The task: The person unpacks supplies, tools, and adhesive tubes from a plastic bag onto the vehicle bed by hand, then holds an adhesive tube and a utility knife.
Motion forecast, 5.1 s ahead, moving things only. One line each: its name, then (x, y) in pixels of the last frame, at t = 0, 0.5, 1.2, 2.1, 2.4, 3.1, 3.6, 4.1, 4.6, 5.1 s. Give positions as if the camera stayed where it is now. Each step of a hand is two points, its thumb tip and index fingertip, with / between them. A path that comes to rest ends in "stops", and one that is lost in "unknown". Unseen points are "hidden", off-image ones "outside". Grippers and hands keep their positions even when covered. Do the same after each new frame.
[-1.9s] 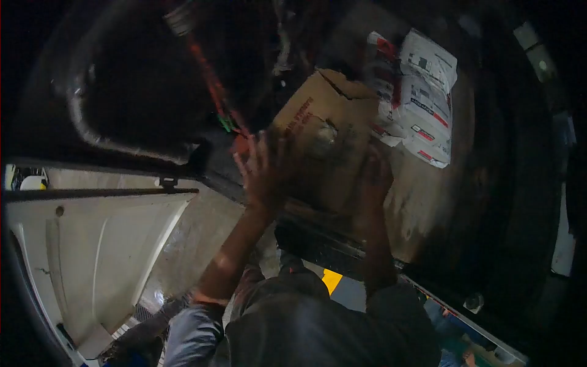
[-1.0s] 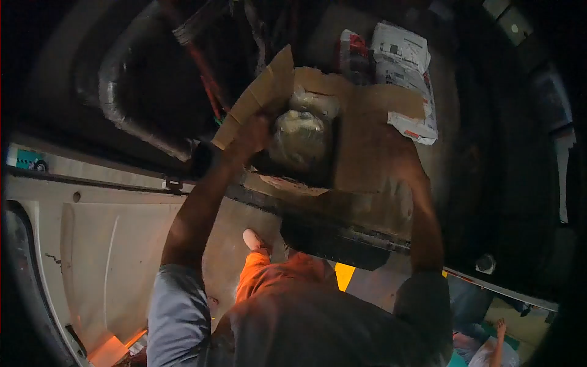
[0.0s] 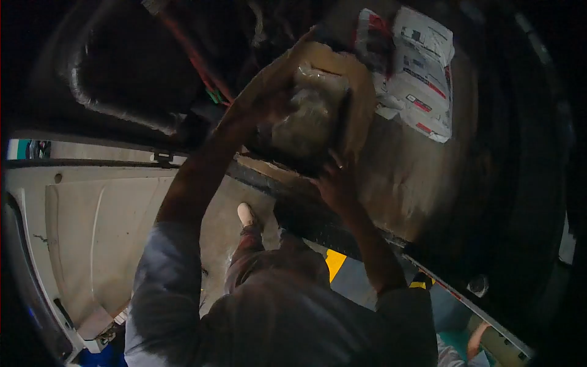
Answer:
clear plastic bag with pale contents: (305, 119) (300, 75) (280, 82) (198, 149) (209, 162) (207, 166) (203, 163) stops
white plastic bag of supplies: hidden hidden (297, 125) (307, 111) stops
left hand: (302, 107)/(300, 98) (308, 53)/(301, 56) (276, 59)/(266, 57) (163, 142)/(166, 148) (170, 165)/(171, 167) (167, 166)/(171, 159) (161, 165)/(165, 160) (156, 159)/(163, 152) (159, 159)/(157, 160) (163, 160)/(165, 159)
right hand: (316, 184)/(321, 176) (316, 181)/(320, 175) (313, 178)/(313, 168) (303, 134)/(306, 119) (295, 115)/(300, 104) (303, 120)/(307, 109) (262, 119)/(260, 115) (286, 129)/(280, 122) (345, 110)/(325, 93) (268, 121)/(265, 115)

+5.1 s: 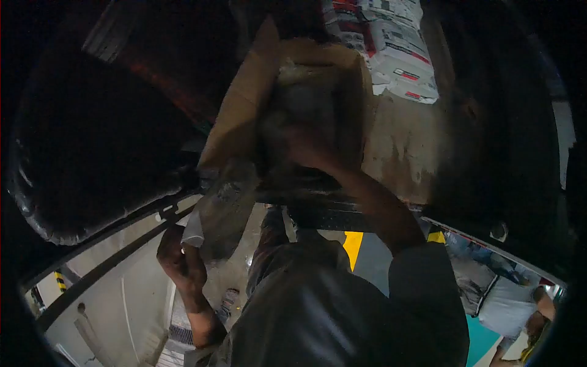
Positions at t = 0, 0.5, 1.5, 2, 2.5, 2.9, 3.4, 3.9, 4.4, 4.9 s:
clear plastic bag with pale contents: (223, 209) (216, 226) (203, 249) (216, 250) (292, 179) (349, 124) (312, 90) hidden hidden hidden
white plastic bag of supplies: (307, 110) (305, 112) (301, 124) (395, 97) (462, 247) (448, 254) (434, 247) (337, 254) (172, 354) outside
left hand: (192, 236)/(190, 232) (189, 236)/(188, 217) (189, 236)/(197, 236) (199, 227)/(206, 232) (301, 146)/(289, 174) (346, 107)/(338, 107) (301, 106)/(296, 94) (234, 292)/(267, 277) (169, 354)/(165, 345) outside/(171, 366)
right hand: (279, 142)/(272, 136) (297, 130)/(298, 122) (312, 115)/(320, 105) (498, 78)/(470, 66) (514, 248)/(512, 231) (489, 264)/(485, 254) (484, 265)/(483, 252) (446, 272)/(436, 243) (141, 364)/(130, 347) outside

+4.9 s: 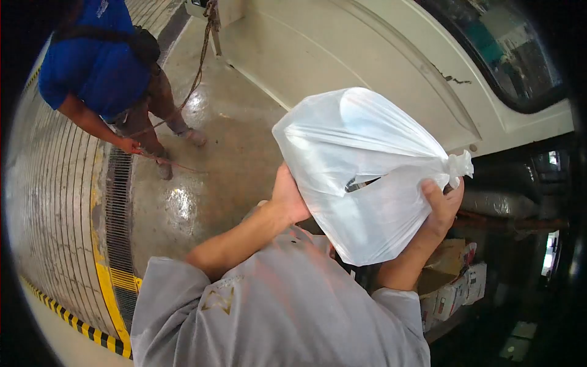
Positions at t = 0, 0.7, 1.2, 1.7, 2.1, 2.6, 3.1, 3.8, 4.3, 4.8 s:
white plastic bag of supplies: (362, 172) (368, 126) (370, 108) (356, 105) (335, 125) (347, 146) (331, 114) (295, 112) (272, 94) (225, 64)
left hand: (300, 148)/(330, 145) (287, 89)/(337, 91) (321, 110)/(352, 100) (303, 111)/(336, 103) (279, 91)/(311, 95) (299, 104)/(328, 115) (263, 98)/(308, 90) (233, 97)/(274, 90) (212, 90)/(254, 81) (213, 84)/(255, 73)
right hand: (429, 180)/(435, 150) (464, 141)/(468, 121) (477, 109)/(474, 102) (460, 119)/(476, 102) (348, 156)/(387, 104) (435, 183)/(451, 146) (489, 174)/(484, 145) unknown

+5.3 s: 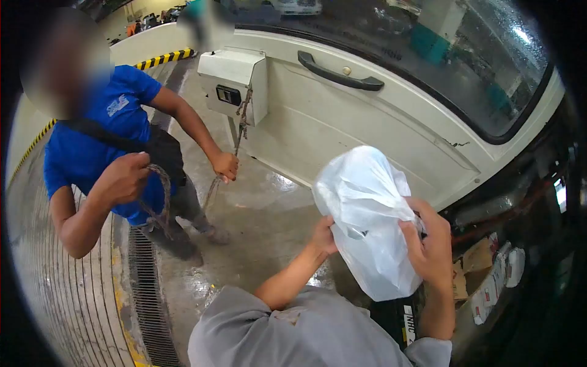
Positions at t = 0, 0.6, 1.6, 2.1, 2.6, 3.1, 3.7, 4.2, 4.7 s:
white plastic bag of supplies: (369, 222) (446, 277) (437, 307) (432, 298) (455, 293) (475, 274) (492, 288) (497, 280) (475, 356)
left hand: (332, 214)/(354, 206) (396, 260)/(414, 248) (362, 113)/(345, 96) (349, 123)/(343, 118) (418, 235)/(429, 256) (448, 264)/(447, 245) (463, 314)/(489, 279) (460, 270)/(473, 249) (464, 329)/(496, 308)
right hand: (408, 223)/(408, 201) (501, 272)/(501, 259) (484, 302)/(485, 295) (479, 292)/(484, 284) (493, 302)/(496, 296) (519, 274)/(520, 267) (547, 269)/(548, 262) (547, 278)/(549, 273) (515, 339)/(522, 334)

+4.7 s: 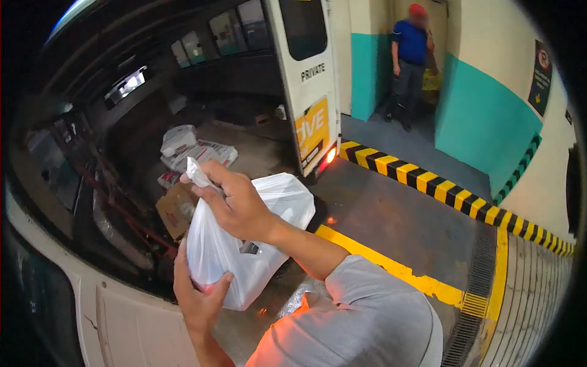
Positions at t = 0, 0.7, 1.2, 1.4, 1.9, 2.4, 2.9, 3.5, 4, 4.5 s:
white plastic bag of supplies: (248, 239) (258, 231) (246, 242) (239, 250) (250, 238) (263, 223) (282, 222) (282, 225) (279, 230) (289, 234)
left hand: (228, 276)/(187, 243) (244, 253)/(215, 214) (239, 223)/(230, 211) (235, 213)/(231, 221) (220, 209)/(221, 207) (223, 195)/(223, 199) (248, 196)/(249, 201) (241, 197)/(244, 211) (243, 186)/(245, 200) (251, 208)/(253, 210)
right hand: (201, 191)/(191, 178) (244, 174)/(238, 160) (212, 200)/(206, 188) (214, 192)/(214, 183) (246, 183)/(243, 158) (300, 223)/(277, 221) (300, 223)/(283, 221) (308, 227)/(291, 222) (302, 238)/(287, 230) (296, 229)/(284, 227)

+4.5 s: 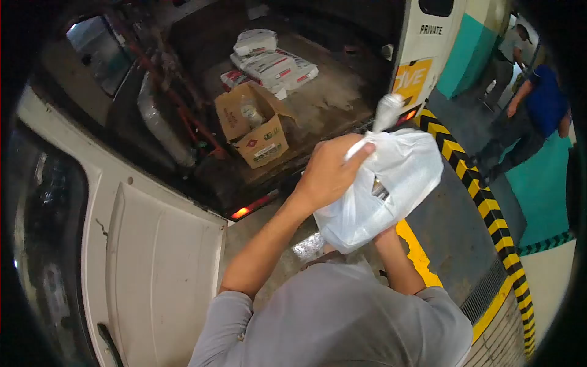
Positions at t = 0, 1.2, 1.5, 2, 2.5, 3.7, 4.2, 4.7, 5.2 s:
white plastic bag of supplies: (381, 188) (318, 125) (313, 118) (309, 118) (311, 120) (312, 116) (314, 121) (315, 112) (317, 110)
left hand: (370, 147)/(365, 148) (311, 117)/(310, 118) (309, 120)/(309, 118) (305, 118)/(305, 116) (305, 122)/(305, 121) (311, 119)/(306, 116) (317, 123)/(314, 120) (311, 106)/(307, 105) (291, 110)/(287, 107)
right hand: (380, 182)/(366, 174) (333, 139)/(332, 139) (312, 114)/(316, 113) (313, 116)/(315, 115) (312, 119)/(313, 116) (318, 112)/(315, 111) (320, 126)/(319, 121) (327, 106)/(325, 101) (352, 113)/(351, 106)

